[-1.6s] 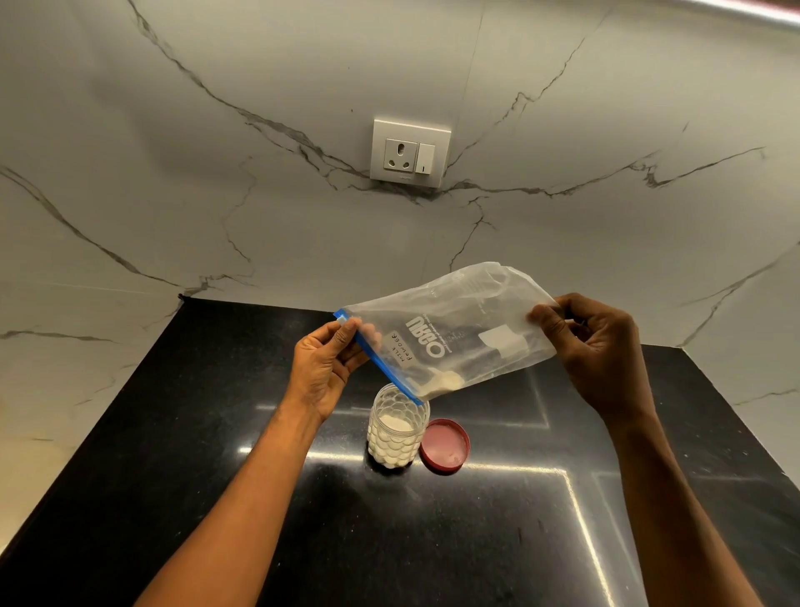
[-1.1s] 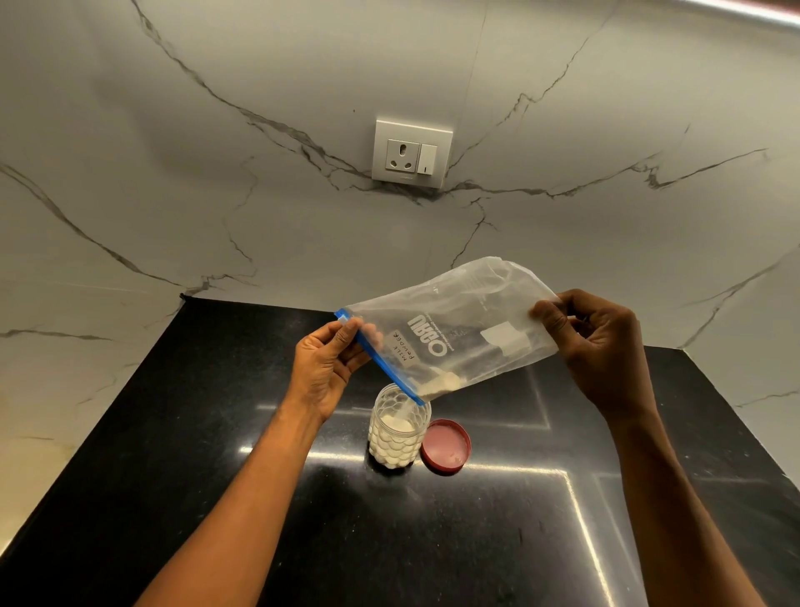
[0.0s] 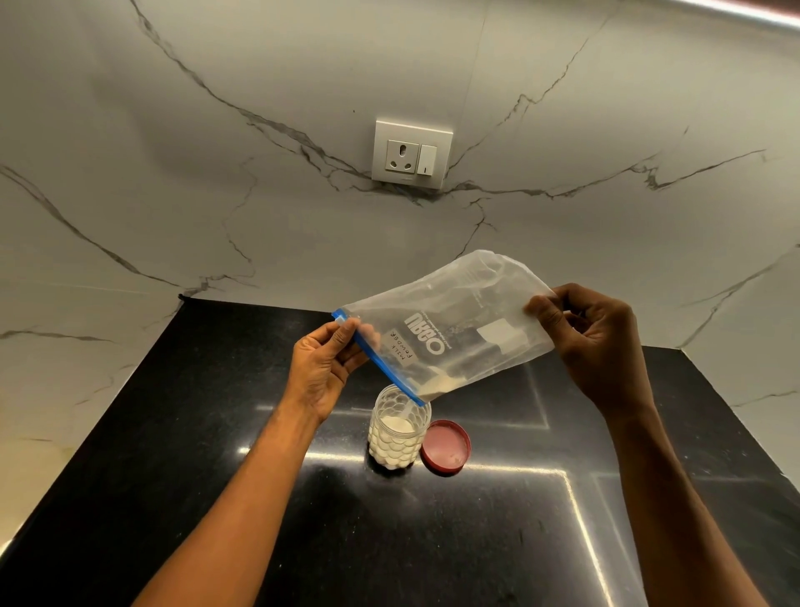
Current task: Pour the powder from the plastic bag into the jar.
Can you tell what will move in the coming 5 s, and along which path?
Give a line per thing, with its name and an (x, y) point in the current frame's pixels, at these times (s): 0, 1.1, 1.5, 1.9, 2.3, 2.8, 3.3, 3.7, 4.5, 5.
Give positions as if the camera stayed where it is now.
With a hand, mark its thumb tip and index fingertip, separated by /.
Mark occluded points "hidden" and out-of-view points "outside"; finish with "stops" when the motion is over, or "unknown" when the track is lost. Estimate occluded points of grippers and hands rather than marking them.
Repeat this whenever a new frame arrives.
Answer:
right hand: (534, 303)/(532, 305) (527, 304)/(525, 305) (527, 301)/(525, 304) (529, 299)/(524, 303) (523, 301)/(519, 306) (526, 298)/(522, 304) (520, 300)/(518, 302) (522, 299)/(518, 304) (515, 300)/(510, 302) (510, 295)/(507, 297)

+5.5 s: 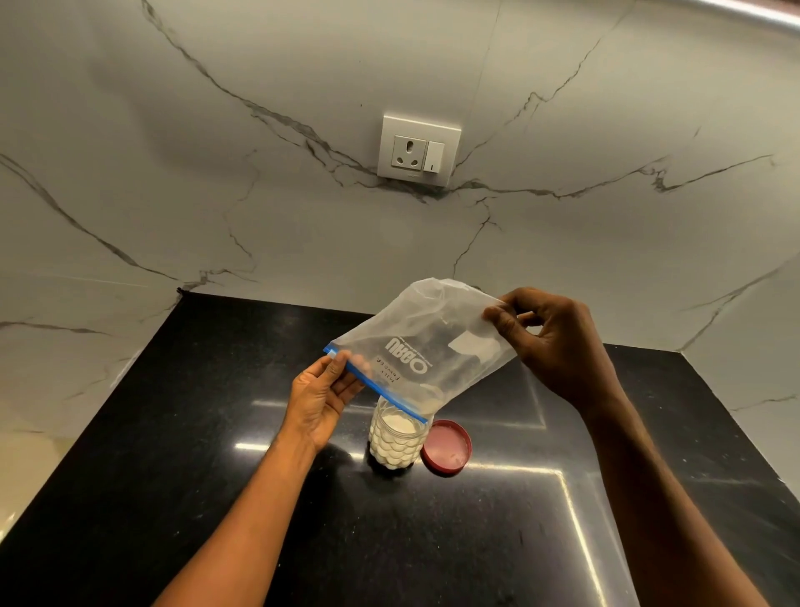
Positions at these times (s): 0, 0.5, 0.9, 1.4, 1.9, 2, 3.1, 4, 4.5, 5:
clear zip bag with blue seal: (428, 345) (425, 345) (423, 349) (420, 353) (419, 359) (420, 355) (414, 346) (420, 353) (429, 362) (469, 335)
left hand: (343, 359)/(350, 350) (341, 357)/(346, 348) (340, 355)/(347, 346) (340, 356)/(345, 346) (338, 358)/(344, 348) (339, 361)/(345, 348) (335, 356)/(340, 342) (343, 346)/(349, 332) (349, 353)/(355, 343) (416, 269)/(417, 266)
right hand: (489, 313)/(485, 313) (478, 347)/(479, 304) (472, 355)/(470, 310) (473, 358)/(471, 310) (470, 365)/(468, 315) (469, 367)/(476, 307) (428, 378)/(432, 368) (439, 368)/(449, 345) (439, 388)/(444, 370) (545, 364)/(543, 345)

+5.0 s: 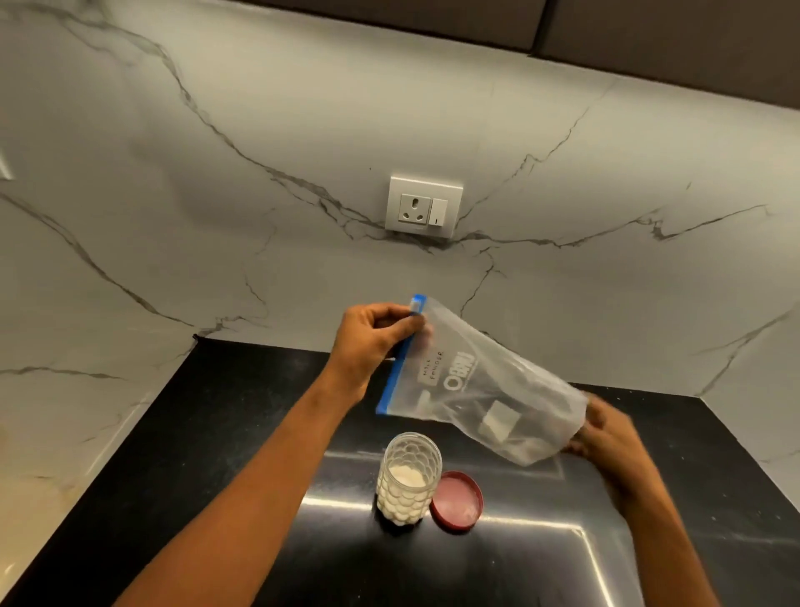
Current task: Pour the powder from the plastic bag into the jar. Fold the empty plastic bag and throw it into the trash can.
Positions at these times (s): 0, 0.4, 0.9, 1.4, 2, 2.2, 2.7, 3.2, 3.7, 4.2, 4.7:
clear zip bag with blue seal: (475, 384) (458, 394) (425, 385) (432, 409) (421, 373) (419, 376) (431, 371) (445, 369) (445, 363) (433, 325) (430, 312)
left hand: (421, 320)/(422, 317) (483, 296)/(484, 295) (439, 282)/(440, 281) (451, 311)/(456, 310) (462, 303)/(463, 298) (460, 303)/(459, 301) (424, 306)/(423, 305) (395, 297)/(397, 295) (382, 283)/(385, 281) (410, 316)/(413, 298) (401, 294)/(417, 296)
right hand: (553, 414)/(550, 394) (475, 396)/(479, 339) (490, 415)/(478, 400) (467, 303)/(466, 299) (467, 302)/(467, 304) (470, 301)/(471, 301) (504, 300)/(502, 304) (530, 298)/(524, 303) (535, 293)/(529, 298) (545, 259)/(533, 263) (449, 335)/(448, 309)

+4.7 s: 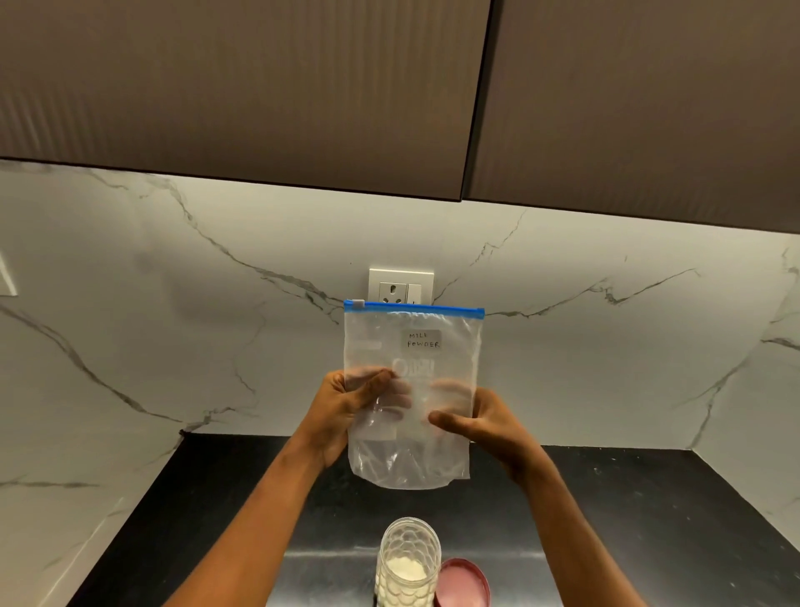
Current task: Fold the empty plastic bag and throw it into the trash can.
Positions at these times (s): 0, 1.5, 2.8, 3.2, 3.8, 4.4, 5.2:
clear zip bag with blue seal: (412, 393) (423, 430) (406, 425) (405, 427) (419, 418) (426, 415) (430, 431)
left hand: (385, 378)/(400, 378) (354, 411)/(362, 423) (397, 374)/(387, 371) (384, 375)/(387, 379) (420, 398)/(412, 390) (406, 412)/(403, 389) (403, 415)/(409, 406)
right hand: (432, 414)/(429, 388) (468, 406)/(468, 417) (415, 397)/(415, 392) (417, 400)/(416, 399) (435, 394)/(436, 388) (445, 410)/(445, 401) (461, 410)/(446, 406)

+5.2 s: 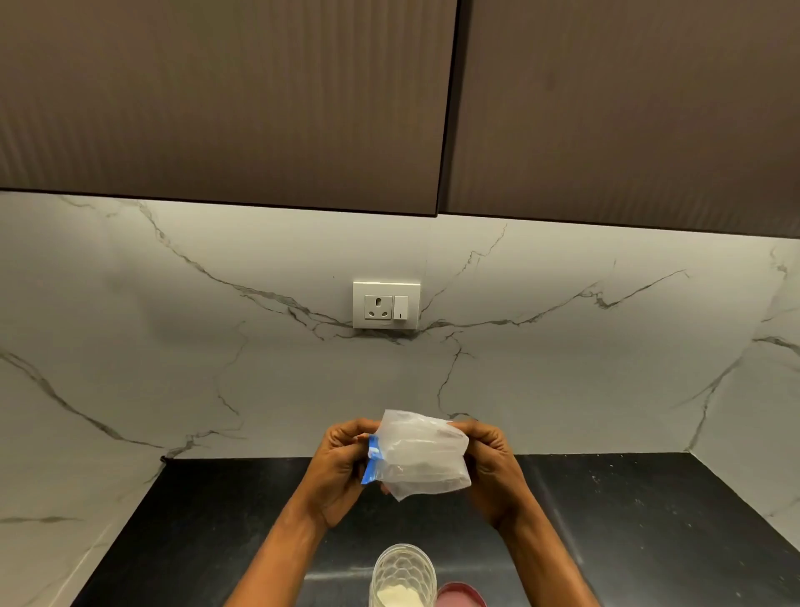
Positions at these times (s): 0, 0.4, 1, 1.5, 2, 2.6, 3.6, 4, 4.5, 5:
clear zip bag with blue seal: (419, 454) (410, 431) (408, 437) (417, 441) (415, 449) (416, 445) (408, 469) (370, 479) (212, 488) outside
left hand: (388, 441)/(395, 429) (361, 419)/(389, 408) (388, 429)/(338, 380) (382, 415)/(373, 394) (381, 432)/(369, 408) (382, 435)/(364, 411) (393, 448)/(397, 457) (338, 468)/(348, 466) (176, 490)/(194, 478) outside
right hand: (451, 430)/(435, 427) (455, 445)/(433, 431) (442, 449)/(421, 442) (408, 455)/(453, 400) (445, 435)/(441, 425) (440, 434)/(443, 425) (435, 438)/(424, 436) (400, 449)/(397, 446) (232, 475)/(233, 472) outside

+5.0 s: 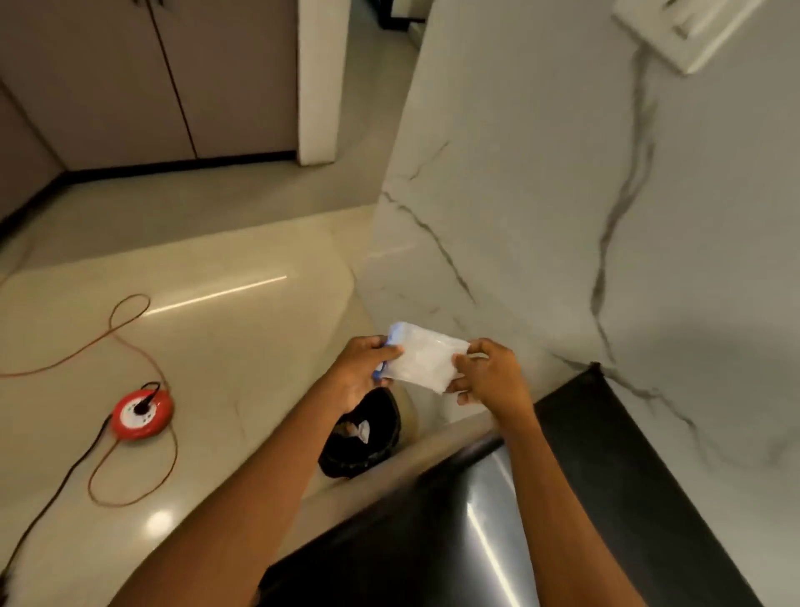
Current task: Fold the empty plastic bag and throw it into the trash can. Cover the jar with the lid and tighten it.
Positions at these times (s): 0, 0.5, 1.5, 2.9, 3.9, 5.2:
clear zip bag with blue seal: (424, 357) (359, 387) (347, 389) hidden hidden hidden
left hand: (401, 352)/(405, 353) (355, 386)/(324, 395) (347, 395)/(348, 400) outside outside outside
right hand: (456, 361)/(460, 361) (378, 391)/(378, 394) (380, 387)/(379, 386) outside outside outside

